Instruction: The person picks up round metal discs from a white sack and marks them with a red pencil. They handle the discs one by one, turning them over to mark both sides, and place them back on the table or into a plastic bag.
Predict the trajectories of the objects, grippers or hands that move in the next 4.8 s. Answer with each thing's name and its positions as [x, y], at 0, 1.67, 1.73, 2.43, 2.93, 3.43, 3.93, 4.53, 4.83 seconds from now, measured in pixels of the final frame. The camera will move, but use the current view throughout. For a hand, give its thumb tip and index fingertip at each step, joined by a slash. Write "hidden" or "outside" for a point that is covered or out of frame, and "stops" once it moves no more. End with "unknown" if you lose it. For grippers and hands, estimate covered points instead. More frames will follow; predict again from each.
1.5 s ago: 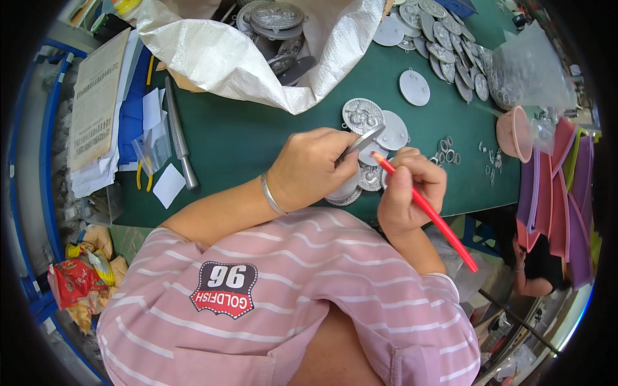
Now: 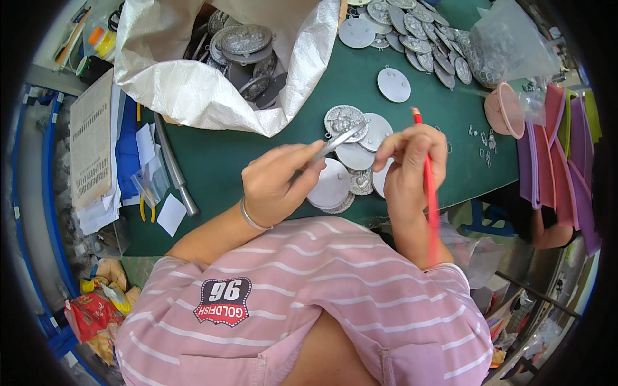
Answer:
red pencil: [430, 185] [401, 97] [392, 95] [388, 175] [423, 195] [403, 157] [419, 169] [410, 185] [401, 185]
round silver metal disc: [339, 140] outside [235, 3] [243, 39] stops
round silver metal disc: [393, 84] [393, 84] [394, 81] [335, 158] [327, 152] [335, 149] [351, 142] [349, 150] [339, 148]
left hand: [314, 161]/[318, 142] [223, 7]/outside [224, 5]/outside [334, 171]/[332, 149] [320, 158]/[317, 156] [336, 165]/[320, 124] [337, 162]/[327, 126] [325, 157]/[332, 141] [329, 159]/[332, 145]
right hand: [420, 141]/[407, 137] [391, 95]/[408, 90] [388, 96]/[404, 87] [368, 150]/[383, 146] [398, 162]/[389, 153] [363, 139]/[366, 138] [386, 136]/[395, 139] [379, 147]/[393, 159] [375, 149]/[381, 157]

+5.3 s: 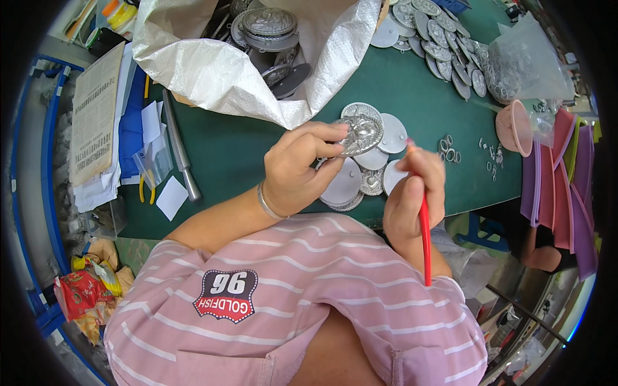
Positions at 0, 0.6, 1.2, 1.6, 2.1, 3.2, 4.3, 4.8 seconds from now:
red pencil: [423, 212] [415, 216] [421, 217] [421, 218] [407, 215] [429, 189] [464, 175] [440, 159]
round silver metal disc: [354, 136] [353, 139] [355, 144] [349, 149] [350, 151] [384, 157] [372, 105] [363, 94]
left hand: [341, 151]/[336, 148] [337, 157]/[332, 155] [339, 160]/[335, 158] [339, 161]/[339, 151] [339, 162]/[339, 152] [351, 162]/[360, 145] [349, 108]/[350, 74] unknown
right hand: [406, 173]/[409, 153] [385, 174]/[388, 173] [398, 178]/[399, 175] [390, 179]/[391, 179] [375, 177]/[377, 178] [399, 158]/[416, 159] [463, 128]/[451, 116] [385, 102]/[405, 105]

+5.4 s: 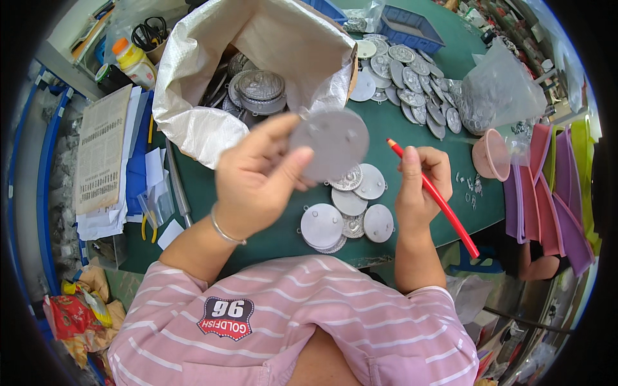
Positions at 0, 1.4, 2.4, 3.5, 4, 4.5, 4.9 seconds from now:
red pencil: [435, 195] [400, 217] [429, 242] [418, 238] [420, 234] [404, 241] [430, 226]
round silver metal disc: [329, 145] [268, 89] stops
round silver metal disc: [361, 86] [365, 192] [356, 192] [368, 203] [363, 209] [363, 213] [380, 206]
left hand: [302, 146]/[297, 113] [353, 203]/[350, 190] [342, 205]/[343, 196] [354, 215]/[345, 181] [338, 211]/[346, 203] [352, 215]/[354, 196] [348, 216]/[352, 207]
right hand: [405, 146]/[406, 155] [379, 199]/[405, 184] [404, 209]/[399, 213] [390, 204]/[410, 214] [383, 210]/[412, 212] [376, 214]/[405, 217] [402, 204]/[419, 198]

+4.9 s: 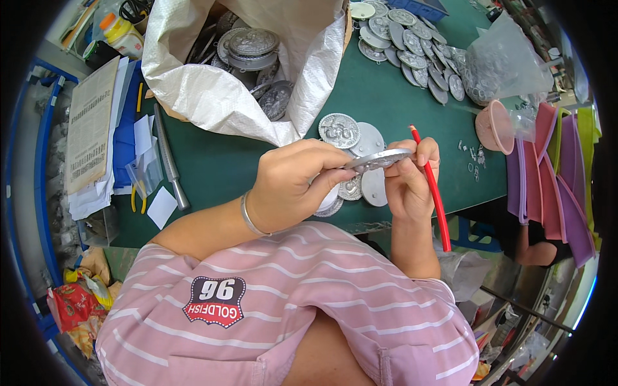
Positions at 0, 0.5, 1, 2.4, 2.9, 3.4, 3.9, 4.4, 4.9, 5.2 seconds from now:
red pencil: [434, 188] [440, 177] [448, 195] [410, 191] [413, 201] [396, 194] [382, 227] [379, 230] [391, 225] [406, 198]
round silver metal disc: [378, 159] [377, 149] [356, 153] [228, 47] stops
round silver metal disc: hidden hidden hidden [362, 167] [358, 158] [343, 164] [336, 158] stops
left hand: [343, 173]/[347, 162] [337, 155]/[344, 132] [334, 150]/[351, 127] [353, 169]/[358, 146] [338, 169]/[345, 154] [325, 173]/[346, 144] [321, 168]/[335, 140] [318, 168]/[334, 140] stops
right hand: [402, 162]/[420, 157] [407, 145]/[419, 150] [408, 184]/[427, 177] [388, 153]/[411, 166] [403, 152]/[397, 164] [365, 154]/[379, 158] [347, 189]/[356, 190] [343, 188]/[354, 191] [358, 185]/[366, 187] [369, 164]/[377, 159]

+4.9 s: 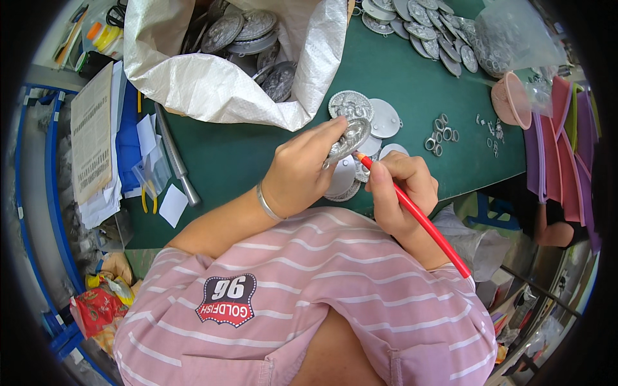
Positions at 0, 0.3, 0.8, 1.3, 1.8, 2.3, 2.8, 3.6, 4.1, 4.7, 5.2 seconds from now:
red pencil: [414, 211] [429, 181] [431, 189] [431, 184] [436, 153] [458, 172] [445, 98] [463, 153] [447, 172] [445, 193] [441, 201]
round silver metal disc: [346, 141] [347, 140] [362, 143] [369, 149] [373, 145] [388, 134] [218, 4] [222, 35] stops
round silver metal disc: hidden hidden hidden hidden hidden hidden hidden [399, 117] [370, 138] [360, 140] [363, 141]
left hand: [331, 150]/[348, 119] [327, 150]/[350, 118] [352, 162]/[345, 130] [360, 160]/[356, 138] [345, 157]/[349, 143] [342, 139]/[341, 87] [219, 4]/outside [384, 148]/[370, 88] [352, 146]/[360, 128] [345, 147]/[352, 133] [342, 149]/[355, 134]
right hand: [376, 168]/[386, 170] [387, 144]/[396, 138] [393, 157]/[415, 156] [386, 156]/[420, 144] [398, 134]/[408, 124] [417, 134]/[434, 134] [435, 62]/[444, 63] [424, 115]/[448, 118] [431, 129]/[426, 112] [411, 150]/[414, 161] [403, 159]/[406, 171]

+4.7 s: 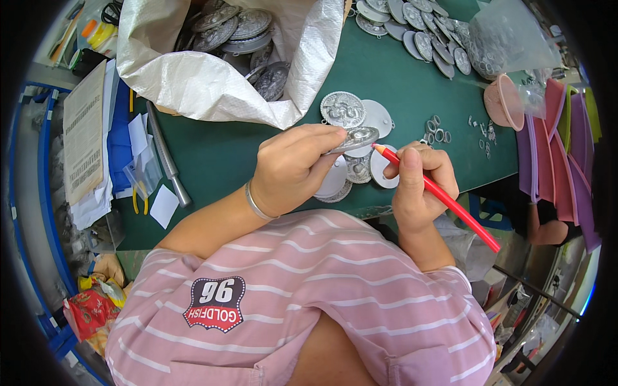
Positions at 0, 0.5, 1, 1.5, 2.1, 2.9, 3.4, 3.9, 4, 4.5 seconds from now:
red pencil: [437, 193] [433, 201] [425, 202] [425, 201] [425, 173] [421, 187] [438, 172] [441, 165] [445, 170] [448, 178]
round silver metal disc: [351, 141] [354, 141] [346, 143] [340, 144] [345, 147] [358, 151] [372, 148] [372, 141] [376, 140] [386, 142]
left hand: [337, 148]/[343, 133] [333, 150]/[347, 135] [334, 151]/[344, 137] [329, 155]/[342, 141] [335, 164]/[352, 155] [346, 161]/[352, 145] [351, 164]/[348, 151] [340, 144]/[351, 122] [334, 136]/[343, 116] [342, 128]/[360, 120]
right hand: [403, 150]/[405, 161] [394, 160]/[398, 172] [381, 160]/[388, 171] [383, 158]/[390, 168] [389, 137]/[387, 139] [377, 157]/[410, 160] [401, 154]/[429, 146] [402, 132]/[417, 136] [408, 134]/[426, 138] [416, 137]/[434, 147]

